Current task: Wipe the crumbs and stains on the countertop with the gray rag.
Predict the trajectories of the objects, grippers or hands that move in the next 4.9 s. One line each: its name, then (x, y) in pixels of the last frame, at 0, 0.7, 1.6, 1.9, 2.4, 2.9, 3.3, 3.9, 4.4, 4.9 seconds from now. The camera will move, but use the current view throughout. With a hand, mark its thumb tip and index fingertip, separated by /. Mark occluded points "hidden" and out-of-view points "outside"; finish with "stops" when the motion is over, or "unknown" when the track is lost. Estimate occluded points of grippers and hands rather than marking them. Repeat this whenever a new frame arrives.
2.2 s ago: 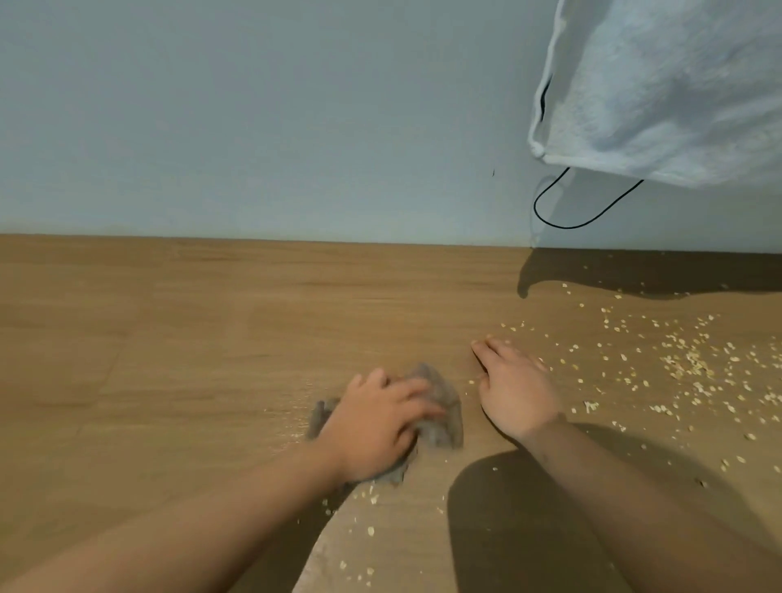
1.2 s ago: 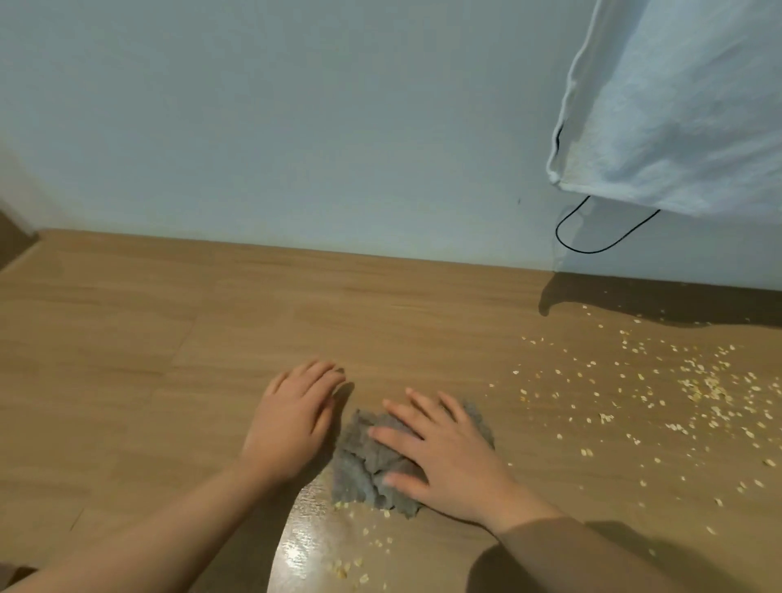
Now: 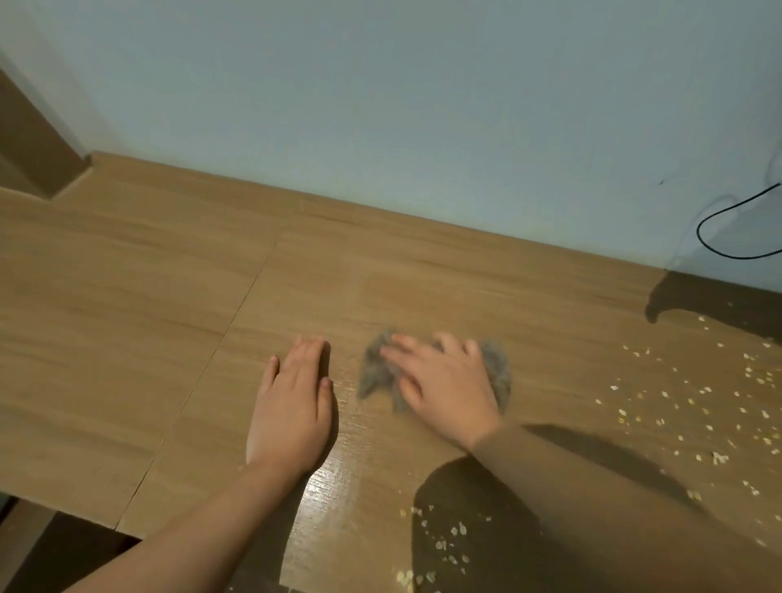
gray rag: (431, 373) (490, 535) (522, 501) outside outside (546, 577) outside outside outside (533, 478)
left hand: (326, 374)/(325, 340) (380, 537)/(355, 436) (336, 520)/(350, 434) (319, 500)/(339, 417) (319, 501)/(339, 419) (370, 496)/(340, 417) (374, 498)/(339, 417) (374, 518)/(378, 452) (447, 454)/(444, 402) (452, 463)/(442, 392)
right hand: (398, 364)/(379, 341) (449, 507)/(423, 483) (489, 447)/(496, 405) outside/(347, 567) (409, 581)/(393, 540) (501, 541)/(490, 484) outside/(486, 553) (541, 588)/(549, 528) outside/(516, 545) (499, 473)/(488, 413)

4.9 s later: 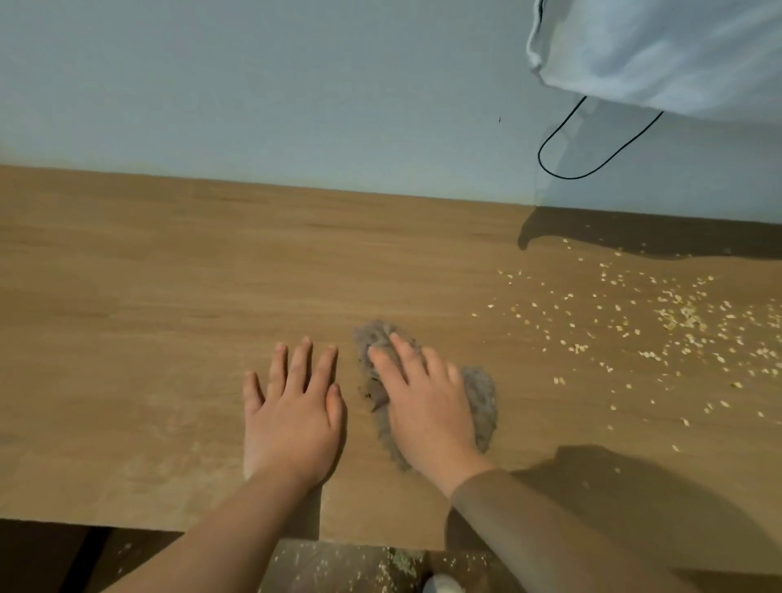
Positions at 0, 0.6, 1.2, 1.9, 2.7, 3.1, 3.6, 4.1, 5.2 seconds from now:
gray rag: (422, 395) (421, 339) (414, 304) (530, 312) (462, 452) (464, 454) (535, 500) (624, 503) (575, 485)
left hand: (330, 385)/(330, 333) (331, 382)/(330, 332) (328, 378)/(330, 329) (327, 373)/(325, 332) (336, 387)/(344, 350) (332, 437)/(353, 393) (354, 441)/(352, 395) (391, 431)/(365, 381) (395, 431)/(386, 382)
right hand: (392, 398)/(374, 344) (404, 331)/(389, 289) (411, 297)/(398, 258) (525, 313)/(528, 275) (440, 474)/(431, 427) (419, 446)/(426, 404) (494, 477)/(493, 432) (587, 481)/(593, 435) (531, 495)/(531, 453)

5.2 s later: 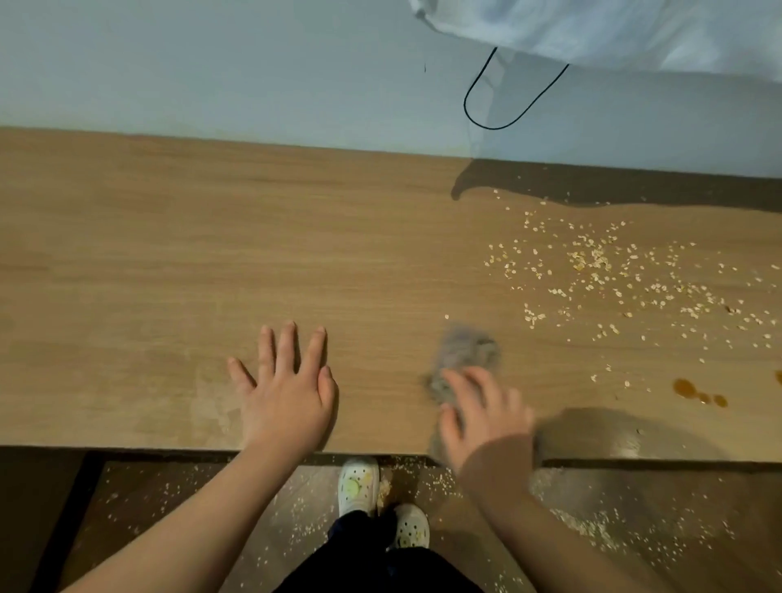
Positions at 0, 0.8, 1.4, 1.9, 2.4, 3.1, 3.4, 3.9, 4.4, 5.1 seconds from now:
gray rag: (477, 397) (438, 327) (509, 283) (491, 256) (480, 247) (462, 233) (416, 300) (440, 261) (394, 313) (414, 438)
left hand: (323, 360)/(318, 320) (366, 294)/(361, 259) (386, 270)/(379, 238) (387, 265)/(378, 238) (387, 266)/(378, 238) (338, 278)/(351, 241) (323, 297)/(324, 276) (288, 330)/(301, 305) (283, 323)/(289, 300) (336, 375)/(328, 330)
right hand: (441, 408)/(443, 375) (425, 326)/(417, 296) (494, 282)/(485, 252) (476, 256)/(470, 226) (470, 244)/(467, 224) (438, 237)/(432, 202) (415, 307)/(390, 287) (428, 260)/(423, 229) (399, 320)/(375, 299) (415, 465)/(377, 446)

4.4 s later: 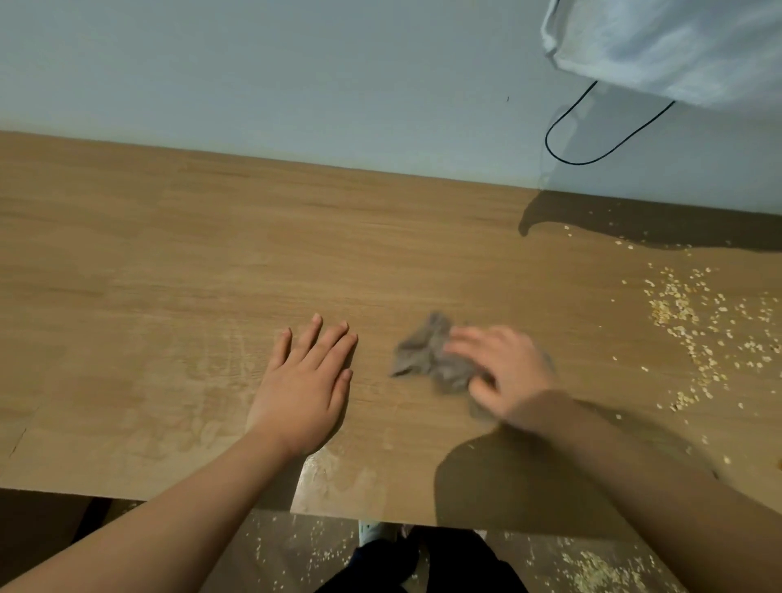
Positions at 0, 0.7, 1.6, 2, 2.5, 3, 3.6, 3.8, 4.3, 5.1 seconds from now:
gray rag: (464, 363) (497, 519) (658, 456) (587, 416) (629, 446) (688, 466) (724, 442) outside (724, 443) (573, 363)
left hand: (345, 368)/(346, 339) (404, 433)/(395, 380) (481, 416)/(469, 372) (493, 396)/(474, 349) (493, 396)/(475, 348) (553, 417)/(526, 368) (558, 417)/(533, 366) (557, 415)/(531, 365) (581, 429)/(529, 363) (528, 392)/(489, 329)
right hand: (471, 372)/(442, 344) (499, 553)/(452, 522) (639, 442)/(642, 396) (572, 429)/(561, 391) (614, 457)/(596, 423) (665, 479)/(650, 441) (699, 453)/(692, 413) (741, 441)/(752, 406) (681, 441)/(685, 403) (546, 352)/(532, 313)

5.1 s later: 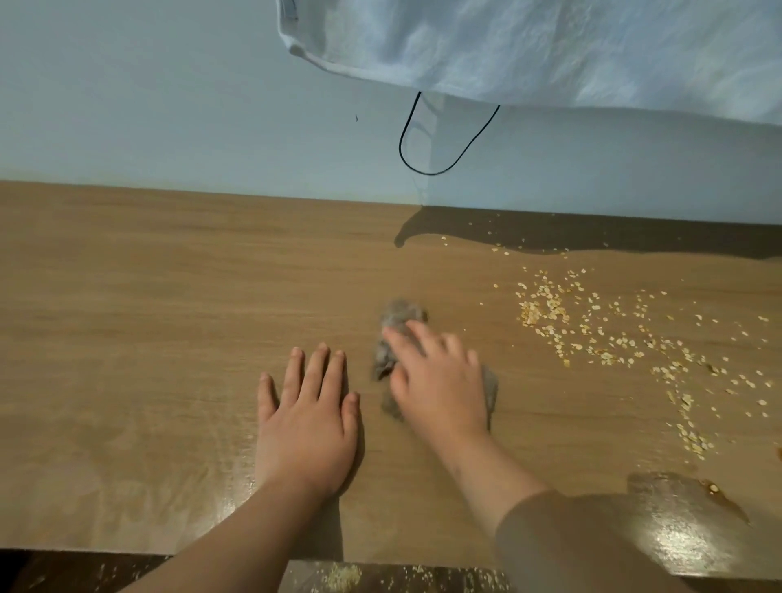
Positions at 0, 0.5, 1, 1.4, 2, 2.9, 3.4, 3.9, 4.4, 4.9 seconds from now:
gray rag: (428, 367) (441, 375) (468, 359) (469, 354) (535, 305) (377, 264) (556, 257) (571, 301) (491, 352) (551, 417)
left hand: (349, 394)/(336, 335) (340, 393)/(339, 336) (358, 379)/(345, 358) (371, 324)/(348, 291) (368, 321)/(346, 285) (371, 323)/(348, 286) (372, 320)/(347, 284) (368, 321)/(348, 286) (364, 323)/(348, 290) (407, 359)/(393, 318)
right hand: (396, 356)/(386, 317) (418, 362)/(412, 320) (444, 341)/(447, 316) (443, 344)/(433, 313) (514, 283)/(520, 263) (352, 253)/(344, 239) (545, 238)/(554, 225) (555, 285)/(564, 267) (466, 336)/(468, 310) (522, 397)/(518, 369)

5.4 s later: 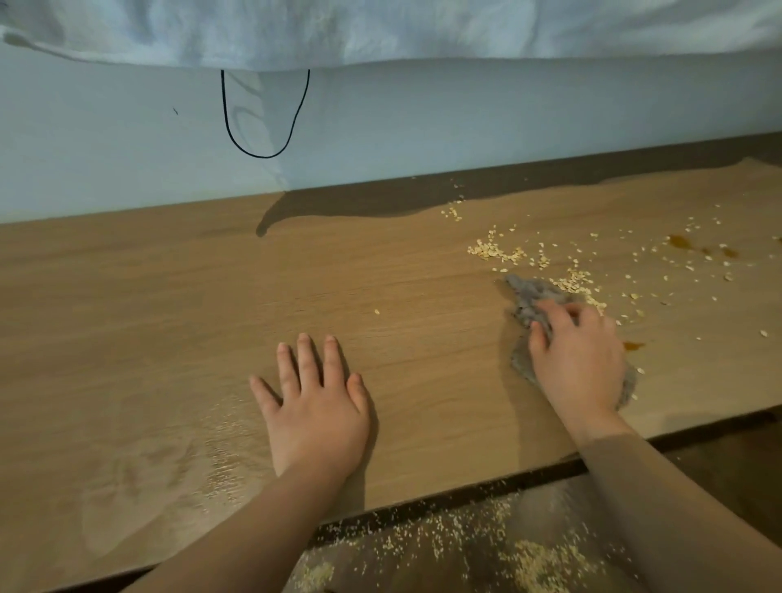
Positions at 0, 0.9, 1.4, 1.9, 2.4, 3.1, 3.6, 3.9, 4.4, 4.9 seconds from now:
gray rag: (565, 342) (370, 326) (508, 327) (579, 349) (550, 365) (568, 360) (685, 320) (624, 344) (542, 335) (607, 307)
left hand: (349, 365)/(323, 324) (348, 365)/(325, 327) (348, 360)/(323, 322) (349, 360)/(326, 321) (345, 368)/(342, 328) (398, 363)/(360, 334) (450, 347)/(390, 333) (450, 348)/(392, 334) (458, 328)/(422, 302) (456, 320)/(423, 296)
right hand: (535, 322)/(543, 298) (334, 311)/(326, 285) (483, 298)/(489, 276) (552, 330)/(559, 307) (524, 342)/(530, 316) (535, 358)/(533, 339) (649, 308)/(648, 288) (591, 340)/(590, 321) (506, 326)/(492, 303) (577, 285)/(578, 264)

